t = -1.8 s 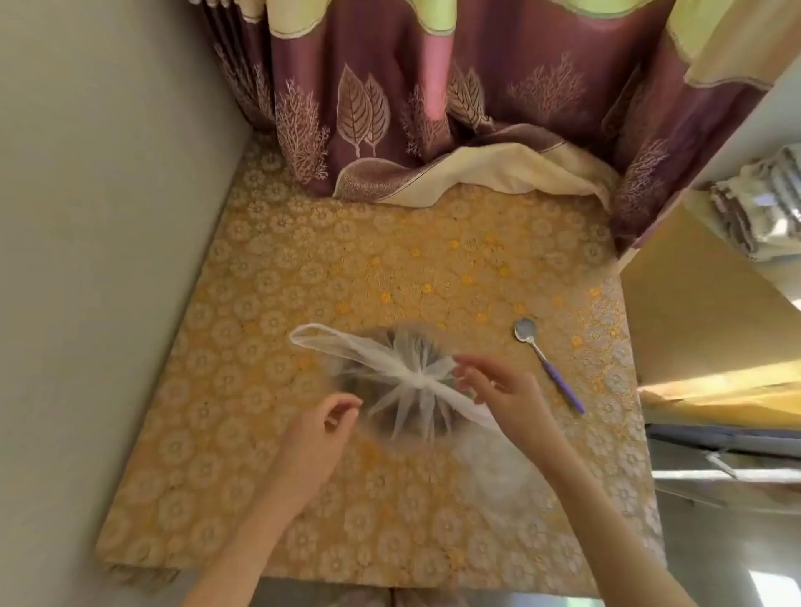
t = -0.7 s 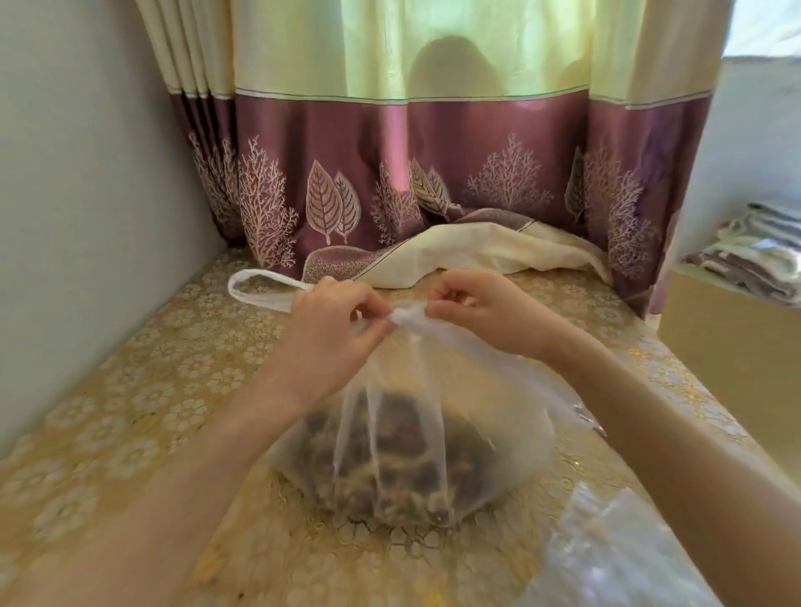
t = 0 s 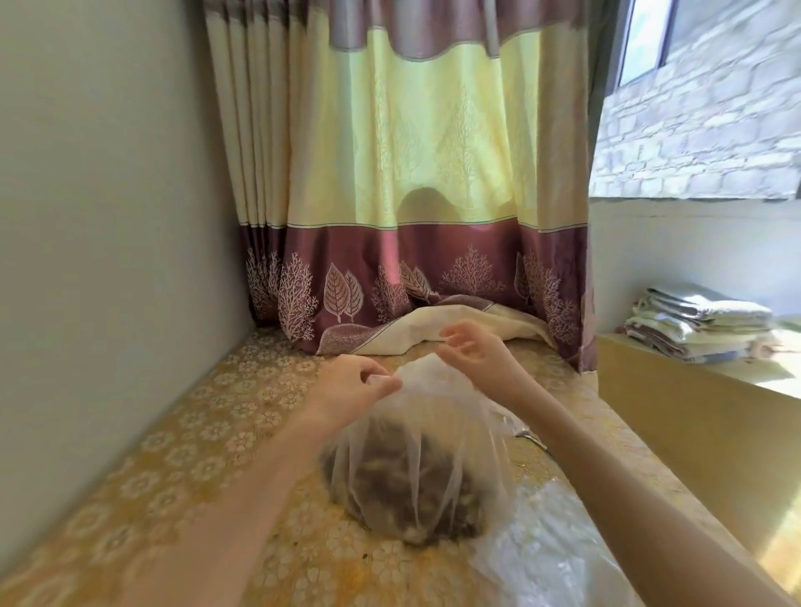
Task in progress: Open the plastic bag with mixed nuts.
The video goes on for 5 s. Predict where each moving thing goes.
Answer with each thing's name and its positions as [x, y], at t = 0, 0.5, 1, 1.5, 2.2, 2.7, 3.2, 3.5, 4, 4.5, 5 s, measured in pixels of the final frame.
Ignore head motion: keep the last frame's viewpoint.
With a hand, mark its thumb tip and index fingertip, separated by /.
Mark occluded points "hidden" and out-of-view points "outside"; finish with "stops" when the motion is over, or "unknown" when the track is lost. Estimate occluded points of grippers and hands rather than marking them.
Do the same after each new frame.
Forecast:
large translucent plastic bag of mixed nuts: [413, 457] [408, 442] [398, 415] [381, 426] [379, 457] [387, 459] [383, 476] [382, 473] [392, 460] [392, 470] [392, 471]
left hand: [402, 378]/[395, 380] [375, 340]/[372, 348] [298, 321]/[310, 311] [330, 332]/[334, 335] [266, 418]/[266, 418] [341, 405]/[347, 386] [323, 454]/[324, 464] [312, 458]/[311, 427] [302, 410]/[318, 409] [288, 405]/[286, 396] [314, 415]/[317, 430]
right hand: [432, 350]/[433, 337] [412, 342]/[437, 360] [456, 283]/[449, 315] [403, 293]/[401, 295] [492, 379]/[485, 398] [432, 386]/[433, 378] [448, 444]/[452, 427] [464, 423]/[456, 437] [447, 399]/[436, 406] [469, 391]/[469, 398] [442, 400]/[450, 416]

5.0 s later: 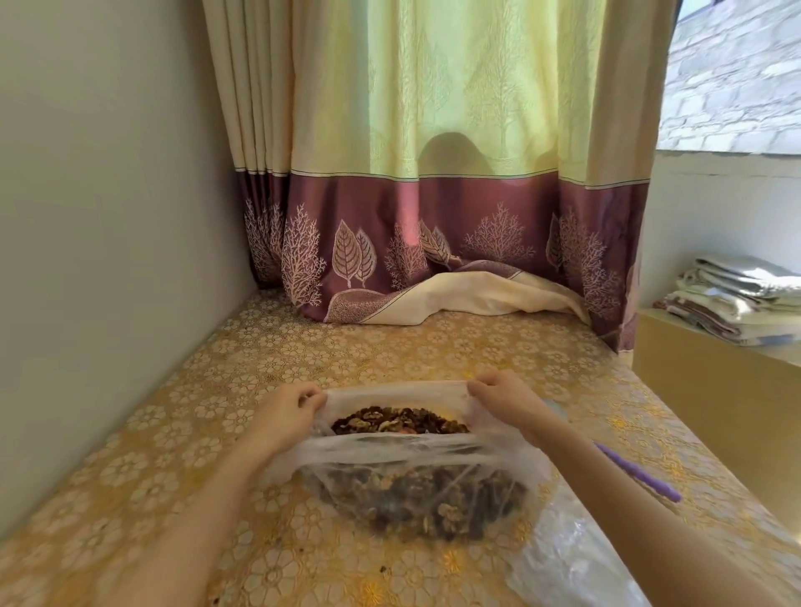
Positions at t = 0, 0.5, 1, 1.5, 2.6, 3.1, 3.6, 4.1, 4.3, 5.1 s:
large translucent plastic bag of mixed nuts: [411, 461] [409, 454] [412, 453] [408, 460] [404, 445] [412, 452] [412, 448] [404, 423] stops
left hand: [323, 395]/[326, 412] [319, 391]/[330, 394] [359, 439]/[361, 417] [327, 505]/[322, 511] [293, 461]/[305, 451] [335, 390]/[304, 367] [321, 388]/[334, 400] [312, 366]/[317, 378] [305, 376]/[296, 363] [329, 501]/[316, 462]
right hand: [470, 383]/[480, 402] [463, 383]/[459, 391] [456, 421]/[457, 402] [477, 502]/[510, 514] [521, 448]/[502, 440] [489, 402]/[519, 378] [492, 390]/[489, 399] [484, 370]/[492, 390] [505, 376]/[503, 389] [607, 550]/[614, 519]

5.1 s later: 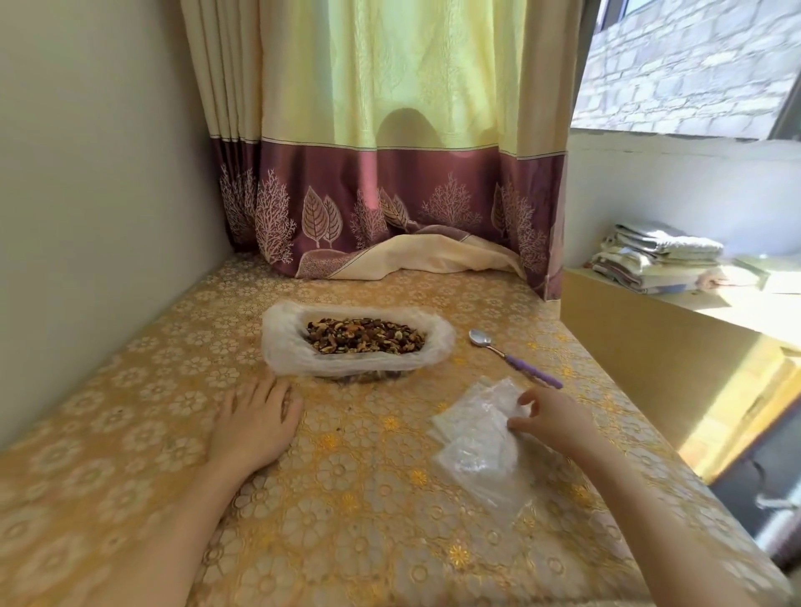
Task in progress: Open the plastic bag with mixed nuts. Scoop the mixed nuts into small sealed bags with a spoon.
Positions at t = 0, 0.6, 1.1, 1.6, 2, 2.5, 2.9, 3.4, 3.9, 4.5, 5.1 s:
small clear zip bag: [486, 423] [421, 321] [373, 343] [378, 356] [378, 360] [372, 360] [368, 362] [384, 334] [343, 344] [346, 352] [340, 344]
left hand: [298, 392]/[288, 371] [295, 340]/[299, 328] [380, 350]/[373, 329] [371, 370]/[374, 364] [360, 362]/[368, 367] [354, 358]/[362, 358] [336, 350]/[345, 352] [333, 323]/[323, 302] [301, 334]/[306, 342] [311, 335]/[303, 357] [290, 321]/[299, 350]
right hand: [505, 419]/[515, 402] [457, 301]/[451, 300] [375, 333]/[377, 347] [367, 342]/[373, 361] [358, 357]/[359, 374] [357, 355]/[357, 376] [352, 359]/[358, 381] [393, 333]/[379, 338] [382, 346]/[386, 348] [375, 351]/[371, 343] [360, 357]/[365, 316]

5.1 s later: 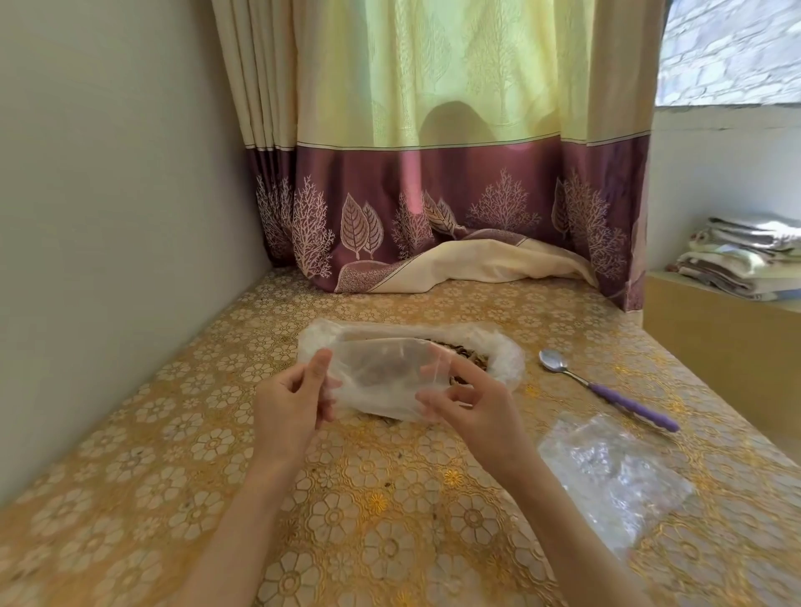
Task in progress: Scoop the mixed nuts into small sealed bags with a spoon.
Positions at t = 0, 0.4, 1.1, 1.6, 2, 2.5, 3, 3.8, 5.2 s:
small clear zip bag: [388, 377] [401, 366] [464, 337] [456, 349] [451, 351] [449, 362] [405, 362] [327, 359] [329, 367]
metal spoon with purple handle: [603, 392] [603, 392] [603, 392] [603, 392] [603, 392] [603, 392] [604, 389] [495, 311] [492, 339]
left hand: [327, 349]/[338, 383] [351, 335]/[314, 311] [411, 385]/[412, 316] [407, 327]/[411, 338] [427, 317]/[389, 283] [474, 390]/[462, 330] [429, 385]/[405, 332] [348, 371]/[318, 332] [353, 385]/[323, 344]
right hand: [415, 394]/[419, 342] [429, 370]/[427, 353] [509, 342]/[503, 304] [494, 355]/[487, 316] [485, 360]/[482, 325] [478, 361]/[475, 341] [623, 392]/[632, 396] [512, 314]/[501, 319] [512, 328]/[493, 342]

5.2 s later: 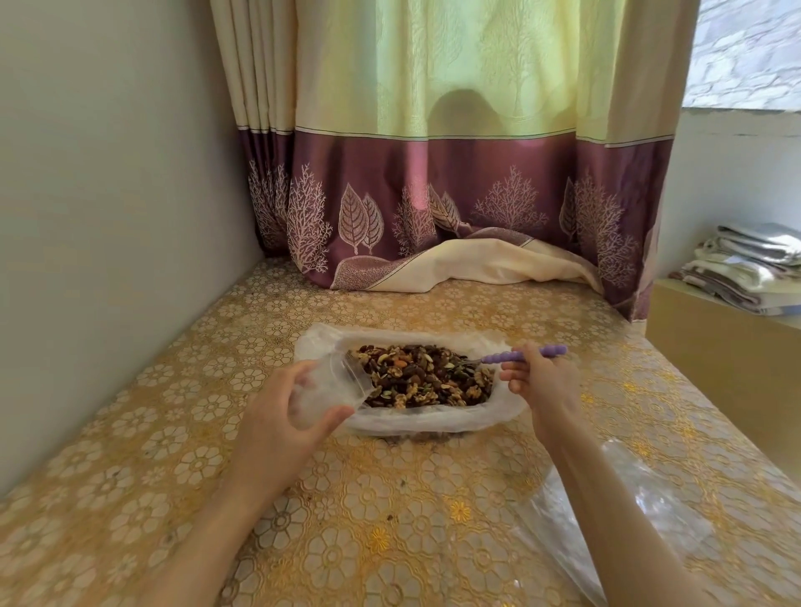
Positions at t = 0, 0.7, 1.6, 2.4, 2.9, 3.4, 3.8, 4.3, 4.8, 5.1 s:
small clear zip bag: [328, 388] [330, 390] [320, 387] [337, 400] [335, 398] [322, 391] [310, 385] [329, 391] stops
metal spoon with purple handle: [503, 358] [431, 339] [471, 328] [477, 361] [484, 360] [446, 339] [385, 353] [467, 330] [496, 344] [487, 359]
left hand: [354, 411]/[322, 360] [360, 405]/[323, 358] [346, 391]/[318, 354] [365, 420]/[343, 381] [362, 413]/[336, 372] [346, 392]/[323, 367] [336, 389]/[322, 367] [356, 415]/[324, 364] [360, 419]/[331, 374] [359, 418]/[330, 370]
right hand: [523, 345]/[502, 360] [467, 314]/[447, 332] [502, 310]/[484, 323] [495, 352]/[475, 366] [505, 356]/[486, 364] [480, 331]/[464, 339] [418, 342]/[398, 344] [502, 314]/[476, 331] [509, 325]/[500, 349] [509, 341]/[487, 360]

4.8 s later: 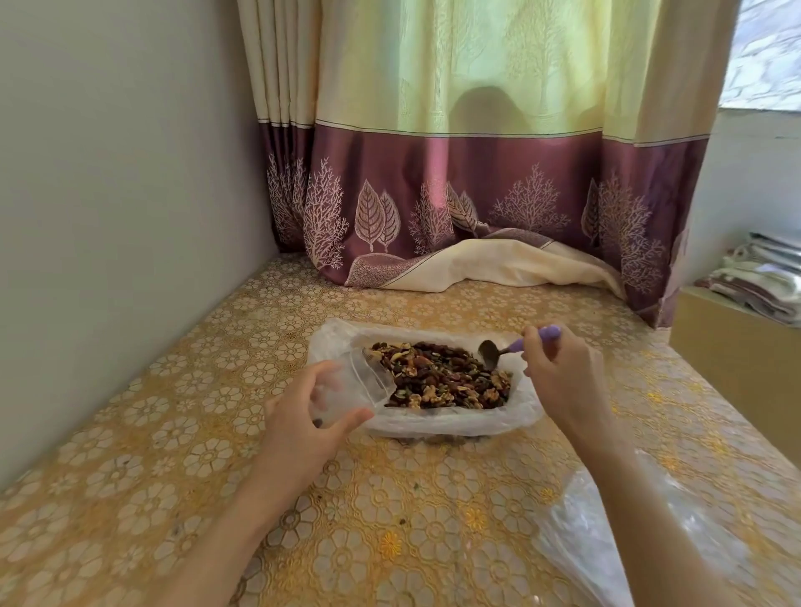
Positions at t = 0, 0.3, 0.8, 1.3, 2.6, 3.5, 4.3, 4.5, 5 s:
small clear zip bag: [348, 389] [348, 390] [339, 389] [337, 385] [311, 400] [340, 392] [320, 403] [317, 404] [295, 393]
metal spoon with purple handle: [518, 345] [507, 361] [510, 352] [433, 341] [523, 351] [518, 352] [397, 341] [415, 323] [525, 343]
left hand: [375, 417]/[346, 369] [373, 416]/[345, 365] [366, 403]/[338, 360] [367, 395]/[337, 358] [351, 382]/[323, 348] [374, 403]/[347, 364] [357, 383]/[336, 356] [346, 377]/[331, 355] [321, 359]/[311, 340]
right hand: [531, 326]/[521, 351] [530, 343]/[507, 362] [544, 347]/[518, 358] [477, 311]/[452, 337] [547, 325]/[530, 346] [563, 332]/[537, 353] [436, 316]/[411, 327] [466, 302]/[437, 311] [557, 318]/[535, 339]

